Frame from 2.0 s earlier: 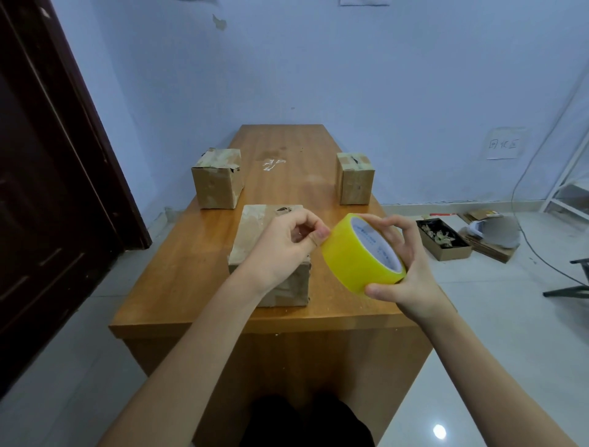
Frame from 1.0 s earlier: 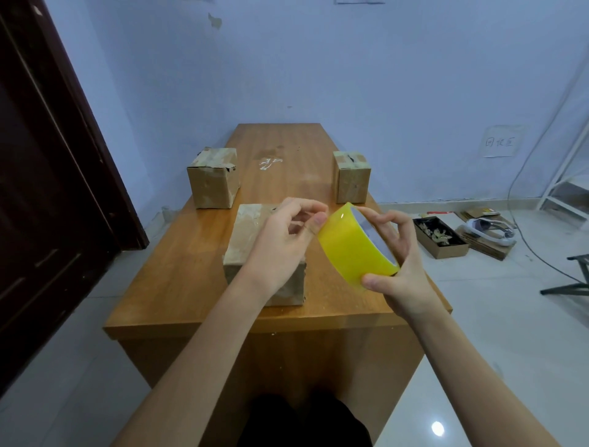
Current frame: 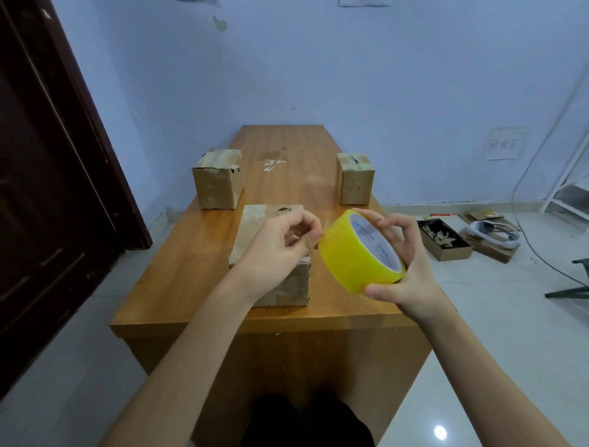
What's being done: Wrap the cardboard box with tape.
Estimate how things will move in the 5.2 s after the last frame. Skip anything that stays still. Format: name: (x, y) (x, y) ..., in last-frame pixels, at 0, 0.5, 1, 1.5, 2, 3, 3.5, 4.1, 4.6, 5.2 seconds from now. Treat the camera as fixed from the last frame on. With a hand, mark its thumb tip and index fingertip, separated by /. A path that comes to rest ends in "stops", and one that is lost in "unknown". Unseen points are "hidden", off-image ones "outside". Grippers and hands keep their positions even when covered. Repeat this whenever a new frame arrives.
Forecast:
yellow tape roll: (362, 251) (355, 253) (364, 265) (367, 263) (361, 266) (357, 265) (358, 266) (373, 264) (371, 262) (374, 257)
left hand: (323, 232)/(326, 236) (336, 237)/(346, 223) (350, 238)/(356, 262) (345, 239)/(355, 260) (344, 236)/(354, 261) (342, 238)/(347, 254) (344, 243)/(351, 261) (350, 234)/(361, 225) (324, 233)/(341, 233) (352, 235)/(355, 215)
right hand: (363, 284)/(376, 221) (376, 221)/(356, 208) (379, 228)/(380, 245) (379, 227)/(375, 243) (376, 230)/(370, 246) (371, 228)/(368, 243) (373, 229)/(370, 244) (382, 220)/(383, 239) (379, 224)/(385, 237) (381, 220)/(389, 227)

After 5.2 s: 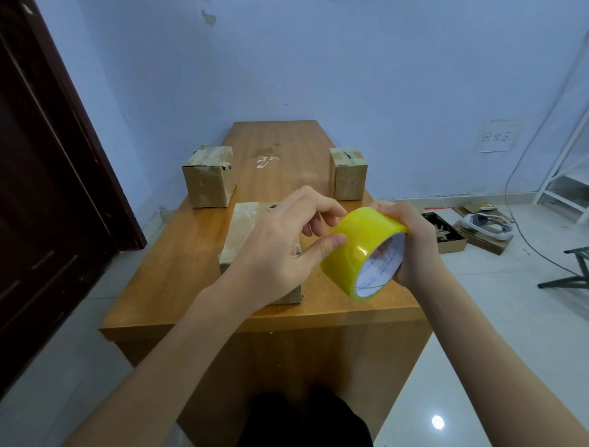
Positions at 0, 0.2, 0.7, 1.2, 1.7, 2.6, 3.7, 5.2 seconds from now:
yellow tape roll: (364, 253) (363, 256) (363, 258) (359, 262) (358, 259) (359, 259) (349, 259) (351, 275)
left hand: (341, 231)/(344, 211) (347, 236)/(350, 220) (340, 228)/(340, 234) (332, 229)/(332, 238) (334, 223)/(335, 230) (324, 227)/(337, 230) (321, 222)/(327, 230) (325, 231)/(336, 239)
right hand: (370, 216)/(379, 222) (375, 215)/(377, 225) (372, 216)/(381, 226) (366, 217)/(378, 232) (363, 219)/(382, 233) (365, 217)/(387, 234) (359, 236)/(334, 217) (344, 231)/(360, 243)

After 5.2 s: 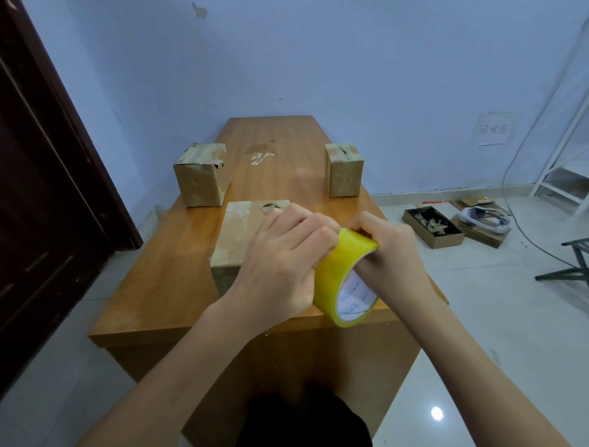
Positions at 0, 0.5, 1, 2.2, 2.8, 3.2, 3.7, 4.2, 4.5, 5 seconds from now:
yellow tape roll: (346, 277) (340, 277) (340, 276) (337, 280) (338, 277) (338, 291) (353, 286) (354, 293) (356, 285) (365, 301)
left hand: (318, 233)/(330, 241) (306, 239)/(327, 239) (313, 227)/(322, 233) (316, 233)/(321, 235) (301, 231)/(311, 239) (295, 255)/(306, 262) (300, 229)/(307, 234) (336, 230)/(313, 229) (341, 259)/(342, 214) (351, 257)/(358, 246)
right hand: (339, 231)/(356, 244) (328, 236)/(339, 239) (333, 237)/(342, 241) (333, 239)/(339, 244) (332, 236)/(338, 241) (327, 249)/(339, 257) (338, 264)/(361, 259) (334, 270)/(353, 266) (344, 264)/(361, 260) (331, 276)/(338, 266)

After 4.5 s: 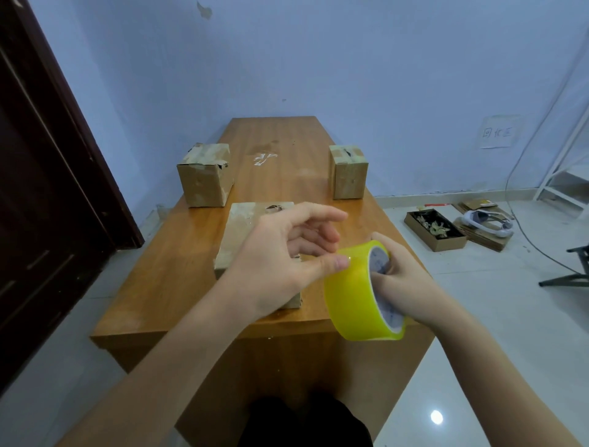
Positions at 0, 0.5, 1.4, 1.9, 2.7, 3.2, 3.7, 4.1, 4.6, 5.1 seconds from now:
yellow tape roll: (364, 291) (373, 307) (367, 248) (370, 250) (367, 247) (365, 246) (363, 241) (367, 233) (357, 255) (363, 264)
left hand: (349, 265)/(351, 219) (360, 263)/(367, 251) (318, 212)/(325, 206) (329, 238)/(336, 221) (313, 229)/(323, 226) (302, 216)/(314, 210) (311, 244)/(325, 254) (318, 229)/(329, 229) (341, 248)/(341, 244) (355, 275)/(361, 255)
right hand: (351, 268)/(368, 265) (337, 281)/(344, 270) (375, 274)/(350, 242) (372, 268)/(360, 247) (365, 260)/(364, 242) (358, 257)/(375, 245) (338, 250)/(373, 236) (360, 253)/(374, 231) (335, 308)/(335, 244) (359, 268)/(351, 264)

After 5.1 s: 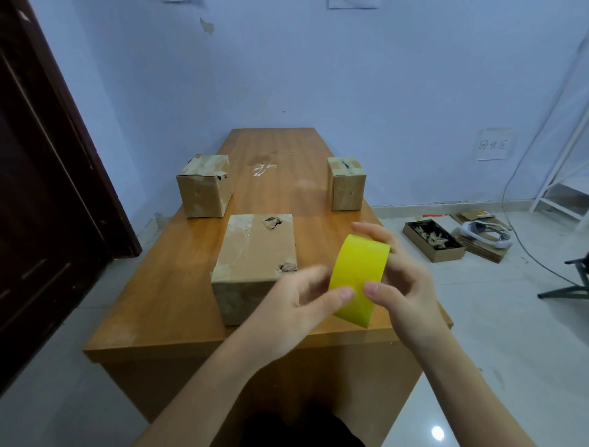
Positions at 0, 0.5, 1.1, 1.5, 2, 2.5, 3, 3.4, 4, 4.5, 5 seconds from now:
yellow tape roll: (360, 279) (333, 243) (335, 231) (337, 234) (338, 239) (338, 235) (341, 228) (328, 229) (327, 234) stops
left hand: (352, 291)/(359, 270) (344, 279)/(346, 269) (337, 276)/(341, 258) (335, 282)/(342, 248) (304, 288)/(326, 264) (328, 282)/(336, 258) (349, 255)/(347, 230) (334, 242)/(331, 228) (332, 236)/(331, 223) stops
right hand: (356, 284)/(348, 279) (334, 247)/(336, 215) (340, 250)/(357, 213) (336, 258)/(337, 220) (339, 248)/(344, 221) (345, 251)/(344, 214) (349, 236)/(341, 216) (331, 253)/(319, 228) (328, 254)/(319, 225) (326, 243)/(323, 212) (326, 252)/(323, 220)

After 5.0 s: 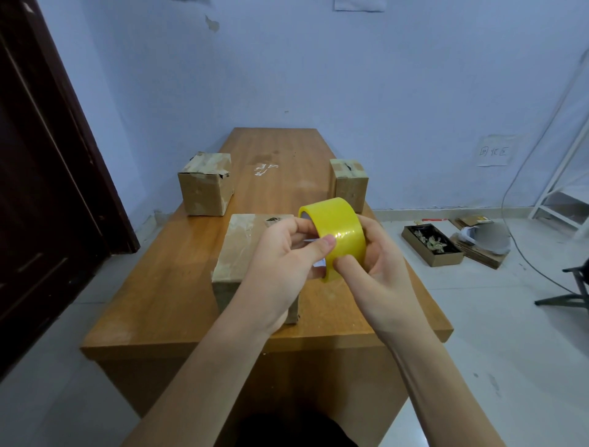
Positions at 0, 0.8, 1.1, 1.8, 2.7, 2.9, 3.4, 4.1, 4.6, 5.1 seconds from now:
yellow tape roll: (332, 236) (335, 240) (334, 244) (335, 245) (354, 235) (353, 230) (374, 230) (372, 231) (340, 243) (349, 257)
left hand: (333, 235)/(332, 226) (335, 236)/(335, 231) (332, 234)/(333, 229) (337, 234)/(336, 230) (337, 227)/(362, 212) (350, 220)/(353, 198) (338, 227)/(332, 222) (332, 227)/(338, 238) (337, 225)/(342, 235) (360, 242)/(343, 226)
right hand: (330, 255)/(328, 222) (331, 258)/(331, 227) (322, 248)/(328, 223) (333, 260)/(331, 231) (371, 222)/(356, 226) (380, 213)/(359, 217) (365, 239)/(369, 236) (356, 242)/(363, 237) (379, 220)/(393, 230) (374, 229)/(380, 259)

